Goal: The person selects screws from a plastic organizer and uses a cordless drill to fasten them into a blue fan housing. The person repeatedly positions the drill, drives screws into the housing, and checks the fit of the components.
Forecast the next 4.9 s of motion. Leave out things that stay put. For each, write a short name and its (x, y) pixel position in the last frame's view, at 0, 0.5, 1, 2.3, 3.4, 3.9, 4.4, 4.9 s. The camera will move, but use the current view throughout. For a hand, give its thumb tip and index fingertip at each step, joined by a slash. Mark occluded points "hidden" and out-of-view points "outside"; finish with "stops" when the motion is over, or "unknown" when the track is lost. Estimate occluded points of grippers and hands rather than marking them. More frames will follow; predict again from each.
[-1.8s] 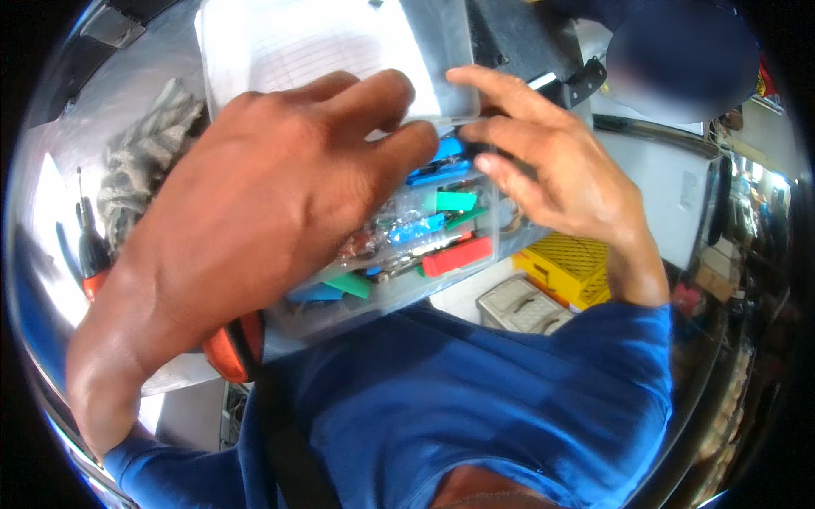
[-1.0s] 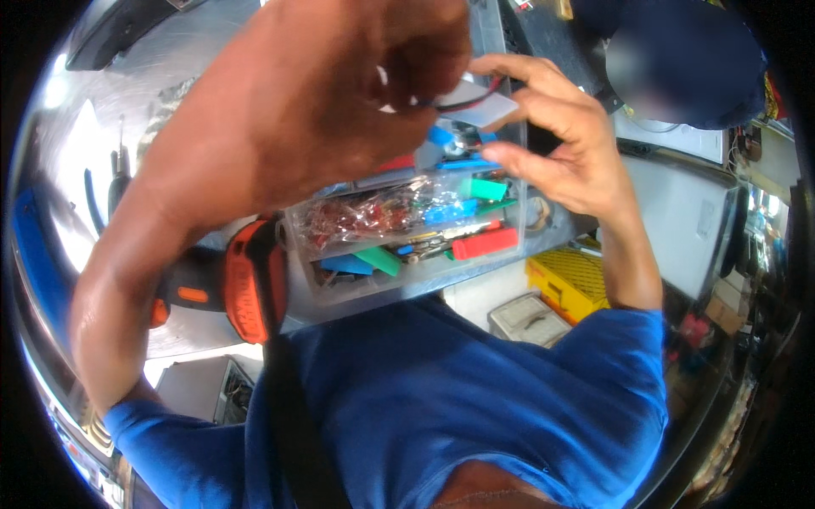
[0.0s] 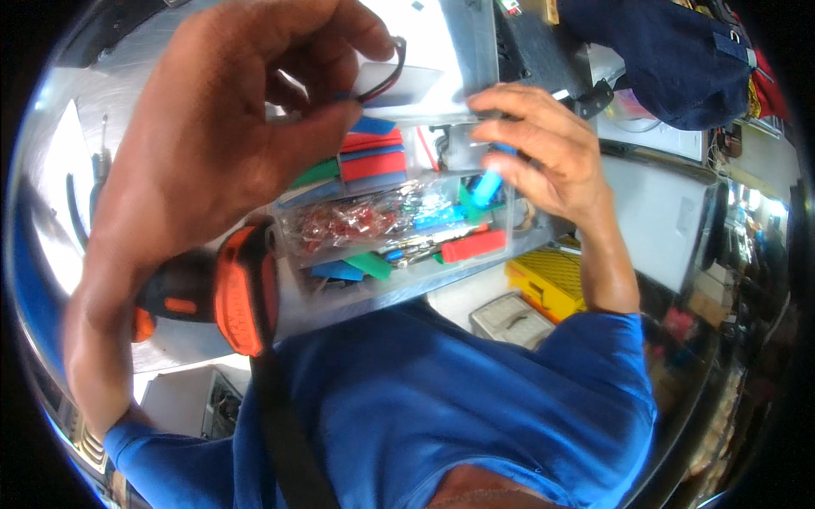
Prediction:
translucent square piece with red-black wire: (395, 84) (401, 89) (397, 82) (385, 116) (385, 117) (388, 119) (398, 122) (403, 118)
small metal ring-ended tool: (446, 146) (454, 154) (464, 144) (509, 176) hidden hidden hidden hidden
blue heat-shrink sleeve: (488, 186) (508, 206) (497, 153) (449, 166) (449, 166) (449, 166) (425, 166) (424, 155)
left hand: (320, 109)/(357, 59) (320, 117)/(360, 77) (318, 109)/(364, 68) (341, 134)/(376, 111) (340, 134)/(395, 108) (344, 133)/(400, 106) (346, 138)/(397, 109) (350, 131)/(403, 101)
right hand: (482, 178)/(477, 134) (483, 148)/(480, 136) (502, 130)/(494, 112) (501, 186)/(499, 166) (535, 154)/(494, 146) (515, 163)/(485, 155) (490, 195)/(474, 169) (514, 161)/(504, 142)

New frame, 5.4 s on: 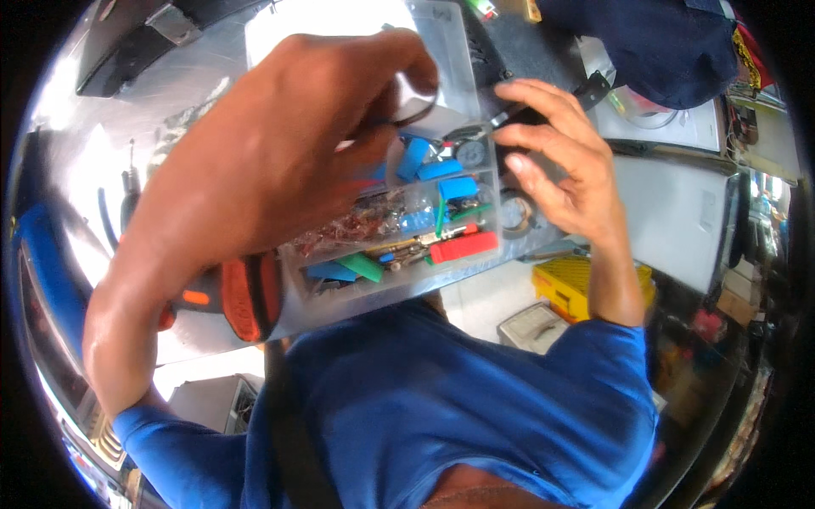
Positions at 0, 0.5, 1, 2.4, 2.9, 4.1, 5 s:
translucent square piece with red-black wire: (427, 115) (509, 102) (469, 137) (452, 151) (463, 155) stops
green heat-shrink sleeve: (441, 213) (441, 213) (441, 213) (382, 234) hidden hidden hidden
left hand: (367, 124)/(407, 89) (470, 94)/(511, 65) (423, 119)/(460, 84) (379, 244)/(403, 206) (414, 251)/(440, 199) (390, 236)/(422, 201) (392, 236)/(422, 203)
right hand: (512, 161)/(504, 135) (498, 122)/(502, 90) (492, 128)/(481, 105) (477, 227)/(470, 190) (474, 226)/(473, 213) (480, 220)/(462, 198) (484, 204)/(469, 191)

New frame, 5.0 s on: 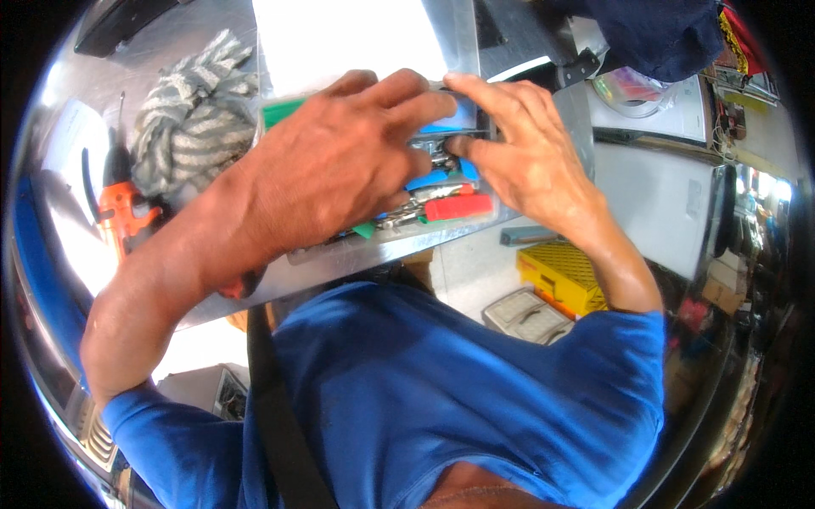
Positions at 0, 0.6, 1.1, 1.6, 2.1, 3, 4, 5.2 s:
green heat-shrink sleeve: hidden hidden hidden hidden hidden (382, 189) (348, 157) (324, 164)
short blue heat-shrink sleeve: hidden hidden hidden hidden hidden hidden (430, 181) (445, 191)
left hand: (388, 193)/(418, 158) (390, 198)/(417, 160) (389, 197)/(415, 160) (389, 194)/(399, 155) (403, 196)/(409, 149) (419, 118)/(437, 99) (365, 238)/(378, 221) (341, 243)/(357, 222)
right hand: (480, 164)/(465, 150) (479, 160)/(476, 151) (474, 161)/(470, 151) (466, 155)/(461, 149) (465, 151)/(461, 137) (453, 128)/(452, 116) (490, 171)/(469, 158) (441, 230)/(441, 173)

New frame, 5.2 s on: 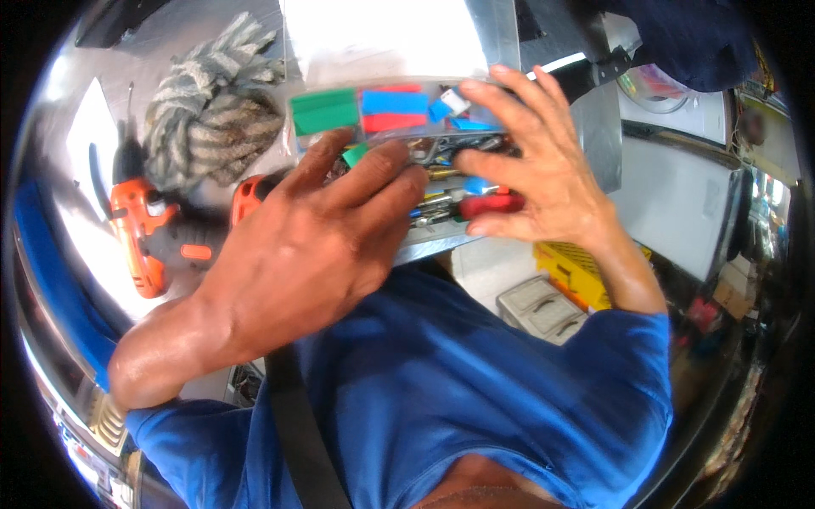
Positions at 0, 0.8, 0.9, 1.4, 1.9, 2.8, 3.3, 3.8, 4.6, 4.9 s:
green heat-shrink sleeve: (355, 155) (356, 154) (354, 154) (349, 152) (347, 149) (339, 153) (335, 154) (335, 145) (323, 140) (324, 146)
short blue heat-shrink sleeve: (478, 186) (466, 172) (465, 171) (445, 144) (457, 147) (461, 137) (461, 137) (461, 137) hidden hidden
left hand: (373, 238)/(389, 216) (371, 240)/(389, 211) (370, 240)/(385, 213) (377, 230)/(393, 210) (374, 228)/(391, 206) (372, 230)/(389, 209) (375, 231)/(383, 211) (375, 229)/(371, 214) (376, 219)/(377, 203) (363, 231)/(367, 211)
right hand: (472, 225)/(475, 167) (484, 193)/(495, 150) (487, 192)/(501, 149) (483, 209)/(480, 152) (482, 227)/(483, 163) (488, 229)/(494, 162) (476, 238)/(479, 155) (472, 234)/(486, 167) (463, 229)/(474, 159) (459, 222)/(469, 151)

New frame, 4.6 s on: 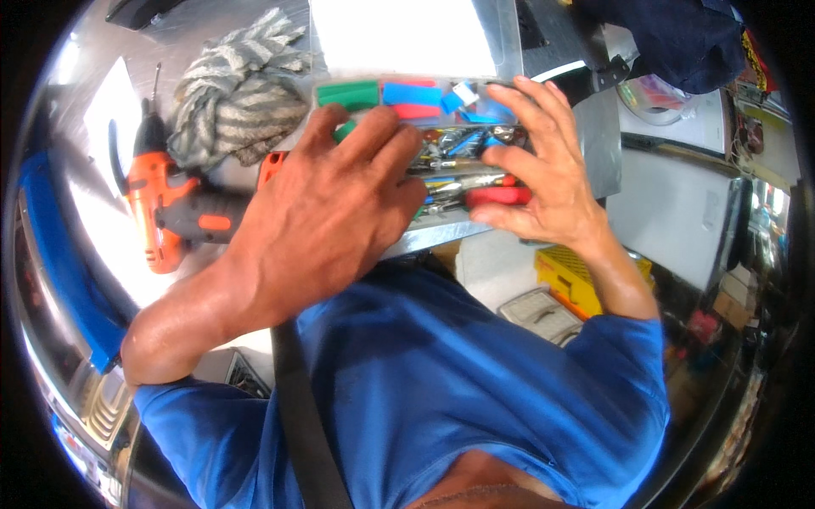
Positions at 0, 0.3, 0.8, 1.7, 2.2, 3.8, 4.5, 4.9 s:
left hand: (390, 207)/(392, 191) (377, 217)/(381, 198) (362, 232)/(365, 219) (360, 221)/(359, 204) (358, 218)/(356, 207) (355, 221)/(351, 210) (353, 226)/(350, 212) (353, 229)/(348, 218)
right hand: (471, 222)/(482, 156) (466, 216)/(477, 149) (472, 213)/(475, 154) (463, 223)/(456, 152) (455, 229)/(448, 157) (445, 219)/(443, 167) (446, 217)/(447, 171) (455, 206)/(465, 150)

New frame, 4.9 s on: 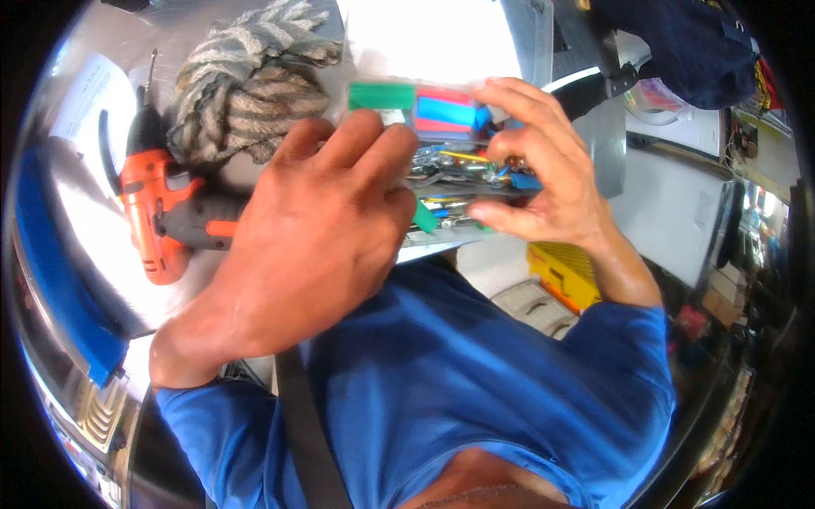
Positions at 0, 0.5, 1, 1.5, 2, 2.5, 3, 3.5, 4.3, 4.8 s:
short blue heat-shrink sleeve: (522, 182) hidden hidden hidden hidden hidden hidden hidden (518, 184) (539, 149)
left hand: (376, 230)/(373, 219) (376, 231)/(371, 218) (375, 228)/(371, 218) (373, 232)/(374, 217) (370, 235)/(372, 217) (369, 233)/(375, 218) (367, 231)/(374, 215) (390, 236)/(394, 220) (384, 202)/(393, 188) (375, 189)/(388, 169)
right hand: (475, 207)/(491, 153) (467, 220)/(473, 167) (471, 223)/(482, 166) (469, 232)/(463, 171) (468, 238)/(463, 177) (473, 223)/(465, 177) (470, 223)/(473, 175) (475, 205)/(490, 164) (523, 201)/(531, 179) (548, 162)/(543, 146)

